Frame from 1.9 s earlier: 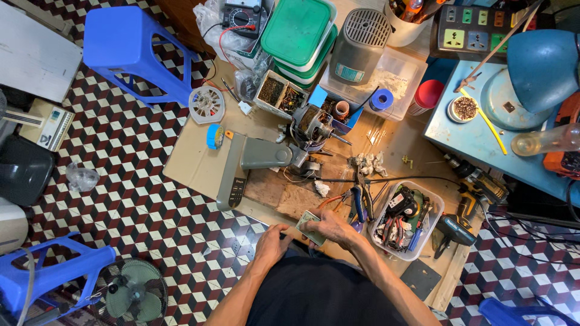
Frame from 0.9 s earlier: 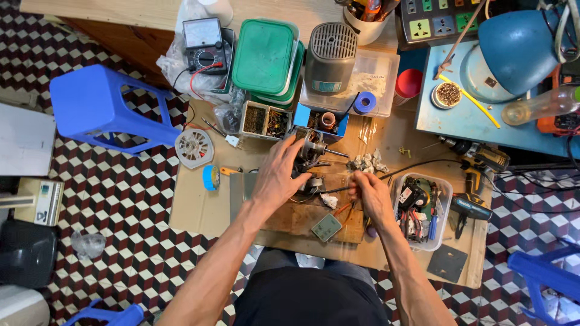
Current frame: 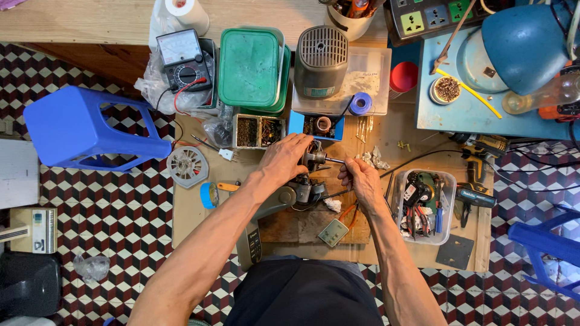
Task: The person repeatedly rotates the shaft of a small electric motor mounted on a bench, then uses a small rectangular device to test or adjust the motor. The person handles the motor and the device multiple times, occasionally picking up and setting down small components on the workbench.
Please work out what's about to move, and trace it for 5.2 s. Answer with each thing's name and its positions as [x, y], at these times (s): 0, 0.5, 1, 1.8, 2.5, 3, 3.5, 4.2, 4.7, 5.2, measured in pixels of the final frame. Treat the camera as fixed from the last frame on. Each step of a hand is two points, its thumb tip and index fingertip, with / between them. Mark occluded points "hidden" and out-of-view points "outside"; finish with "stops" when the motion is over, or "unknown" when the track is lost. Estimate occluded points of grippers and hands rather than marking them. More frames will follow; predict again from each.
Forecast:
electric fan motor with shaft on grey stand: [311, 157] [309, 157] [302, 159] [291, 163] [289, 165] [287, 165] [287, 166] stops
left hand: [305, 173]/[310, 136] [303, 174]/[308, 136] [296, 177]/[299, 139] [282, 181]/[289, 141] [280, 184]/[286, 145] [279, 185]/[286, 145] [278, 185]/[286, 145] stops
right hand: [349, 159]/[342, 170] [347, 161]/[340, 172] [341, 160]/[336, 179] [324, 171]/[323, 177] [328, 163]/[329, 191] [326, 164]/[327, 191] [325, 165]/[324, 186] [324, 166]/[324, 191] [326, 169]/[323, 182] [322, 171]/[321, 181]

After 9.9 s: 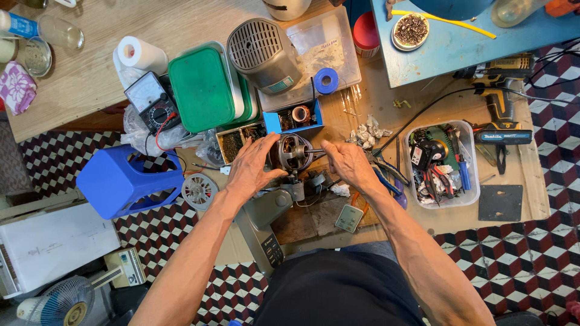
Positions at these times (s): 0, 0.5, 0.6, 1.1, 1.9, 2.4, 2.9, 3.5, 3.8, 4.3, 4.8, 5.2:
electric fan motor with shaft on grey stand: [292, 153] [292, 152] [292, 153] [302, 152] [306, 153] [311, 148] [312, 134] [312, 130] [305, 131] [302, 128] [302, 135] [298, 141]
left hand: [284, 176]/[277, 134] [285, 175]/[278, 133] [287, 174]/[277, 133] [310, 160]/[307, 140] [315, 161]/[311, 143] [322, 154]/[319, 132] [278, 141]/[282, 142] [300, 126]/[304, 127] [292, 127]/[300, 131] [286, 125]/[294, 128] [290, 130]/[295, 133] [280, 144]/[280, 147]
right hand: [324, 141]/[332, 165] [325, 146]/[329, 158] [325, 145]/[328, 158] [328, 145]/[332, 155] [332, 147]/[336, 161] [341, 138]/[339, 152] [355, 120]/[359, 123] [315, 147]/[304, 107] [309, 149]/[297, 108] [306, 147]/[291, 107] [305, 160]/[294, 119] [296, 177]/[291, 142]

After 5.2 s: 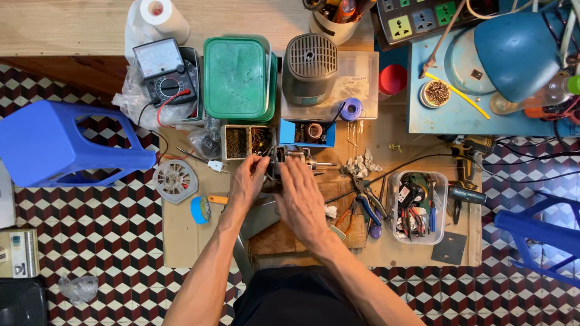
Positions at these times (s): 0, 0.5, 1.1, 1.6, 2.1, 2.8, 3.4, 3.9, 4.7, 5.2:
electric fan motor with shaft on grey stand: [285, 162] [279, 162] [278, 161] [274, 166] [274, 167] [276, 166] [288, 159] [292, 152] [256, 133] [256, 133]
small rectangular socket block with orange wires: [337, 234] [337, 234] [337, 234] [337, 234] [337, 234] [337, 234] [328, 234] [329, 230] [313, 235] [306, 235]
left hand: [266, 159]/[263, 162] [262, 151]/[261, 163] [264, 160]/[261, 162] [259, 160]/[253, 170] [259, 156]/[257, 168] [255, 153]/[251, 173] [261, 150]/[256, 156] [256, 146]/[259, 145] [254, 249]/[257, 244] [260, 268]/[261, 267]
right hand: [278, 196]/[285, 163] [289, 182]/[288, 141] [289, 180]/[288, 141] [286, 177]/[280, 146] [287, 179]/[280, 147] [280, 186]/[278, 144] [336, 231]/[349, 229] [332, 244]/[321, 223] [298, 222]/[297, 221] [296, 235]/[292, 227]

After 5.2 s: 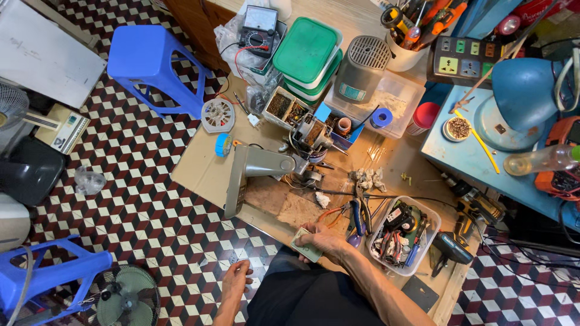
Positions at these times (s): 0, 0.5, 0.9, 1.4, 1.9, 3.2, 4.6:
small rectangular socket block with orange wires: [306, 245] [308, 245] [316, 243] [324, 239] [319, 242] [304, 213] [318, 234]
left hand: [246, 262]/[247, 262] [254, 255]/[254, 255] [256, 253]/[256, 253] [256, 256]/[256, 257] [257, 257]/[257, 258] [250, 257]/[250, 255] [298, 156]/[293, 142]
right hand: [296, 242]/[296, 235] [300, 245]/[299, 232] [308, 244]/[308, 234] [318, 237]/[328, 224] [309, 239]/[310, 234] [305, 217]/[310, 207] [329, 227]/[340, 217]

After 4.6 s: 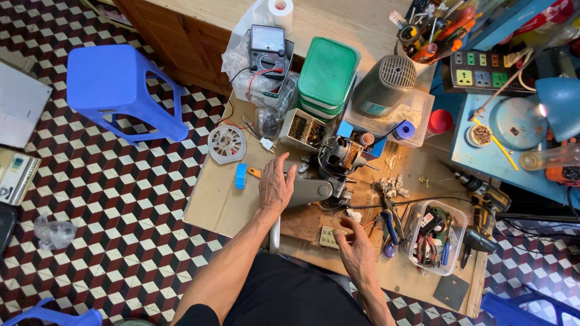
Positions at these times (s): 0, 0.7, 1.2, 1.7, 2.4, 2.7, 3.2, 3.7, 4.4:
electric fan motor with shaft on grey stand: [340, 156] [340, 156] [340, 156] [350, 161] [340, 163] [335, 164] [332, 171] [322, 177] [327, 183]
left hand: [295, 167]/[286, 154] [290, 166]/[284, 155] [288, 169]/[283, 160] [278, 180]/[265, 172] [273, 181]/[261, 175] [273, 182]/[261, 174] [328, 188]/[340, 152] [310, 187]/[326, 161] [314, 193]/[336, 167]
right hand: [337, 233]/[343, 220] [325, 232]/[326, 220] [342, 239]/[345, 228] [343, 239]/[345, 232] [343, 242]/[344, 236] [343, 238]/[342, 235] [339, 233]/[336, 230] [333, 242]/[331, 240] [333, 244]/[330, 242]

